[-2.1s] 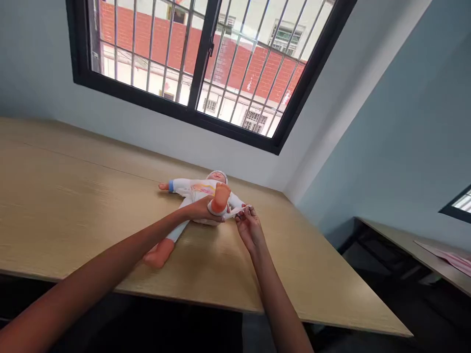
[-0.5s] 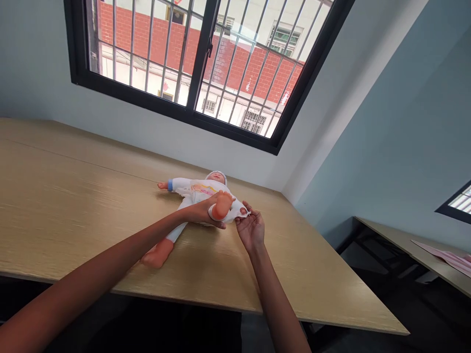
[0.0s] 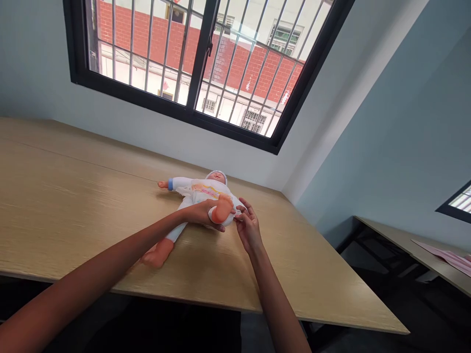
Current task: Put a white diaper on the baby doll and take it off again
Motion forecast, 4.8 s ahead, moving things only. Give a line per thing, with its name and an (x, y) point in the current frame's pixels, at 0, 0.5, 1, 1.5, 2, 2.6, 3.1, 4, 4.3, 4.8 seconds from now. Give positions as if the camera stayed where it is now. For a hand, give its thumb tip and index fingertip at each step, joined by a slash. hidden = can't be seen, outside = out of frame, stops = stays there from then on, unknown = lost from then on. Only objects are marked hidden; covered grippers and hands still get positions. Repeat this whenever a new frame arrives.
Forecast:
white diaper with colorful waistband: (207, 196) (208, 196) (206, 196) (209, 196) (212, 201) (213, 204) (214, 206) (214, 199) (210, 198) (208, 197)
right hand: (236, 216)/(241, 201) (236, 215)/(242, 202) (243, 212)/(249, 204) (237, 212)/(238, 209) (246, 202)/(247, 197) stops

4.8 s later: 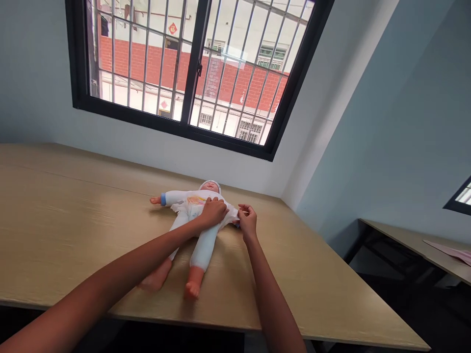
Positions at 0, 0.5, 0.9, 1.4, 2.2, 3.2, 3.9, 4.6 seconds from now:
left hand: (227, 210)/(223, 216) (220, 220)/(224, 214) (227, 231)/(225, 217) (228, 232)/(225, 225) (227, 231)/(227, 218) (183, 220)/(186, 217) unknown
right hand: (239, 211)/(239, 206) (229, 212)/(230, 207) (225, 208)/(224, 202) (231, 212)/(229, 205) (226, 185)/(226, 188) (186, 220)/(175, 222) (189, 231)/(182, 219) (189, 233)/(177, 223)

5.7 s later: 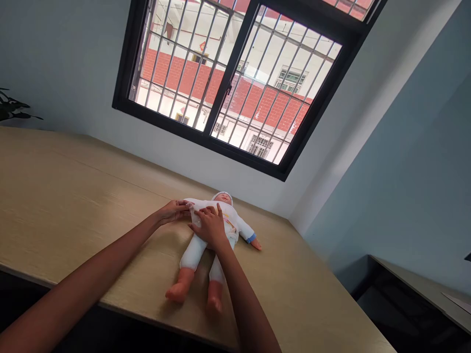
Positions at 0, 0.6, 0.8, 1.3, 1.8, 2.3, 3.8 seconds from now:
left hand: (193, 208)/(194, 207) (192, 205)/(191, 204) (192, 205)/(191, 204) (197, 201)/(196, 202) (202, 210)/(193, 212) (209, 204)/(205, 212) (214, 219)/(216, 225)
right hand: (190, 223)/(193, 215) (196, 216)/(204, 215) (192, 222)/(200, 217) (203, 208)/(201, 208) (215, 203)/(213, 203) (210, 222)/(209, 221) (222, 223)/(218, 219)

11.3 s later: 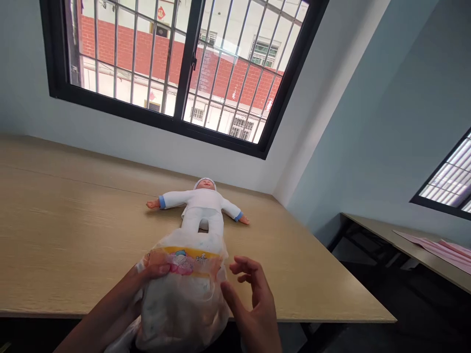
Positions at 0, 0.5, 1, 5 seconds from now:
white diaper with colorful waistband: (183, 292) (178, 292) (192, 313) (226, 287)
left hand: (175, 265)/(177, 256) (161, 265)/(166, 257) (183, 298)/(187, 291) (179, 231)/(199, 233)
right hand: (225, 282)/(233, 263) (244, 289)/(252, 271) (236, 324)/(247, 266) (248, 254)/(245, 261)

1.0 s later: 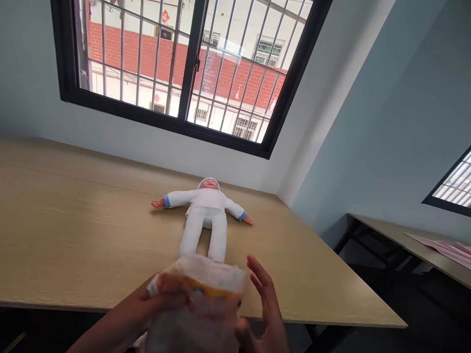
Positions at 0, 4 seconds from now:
white diaper with colorful waistband: (195, 309) (229, 286)
left hand: (186, 294)/(191, 288) (182, 229)/(202, 232)
right hand: (239, 322)/(251, 265) (251, 254)/(248, 260)

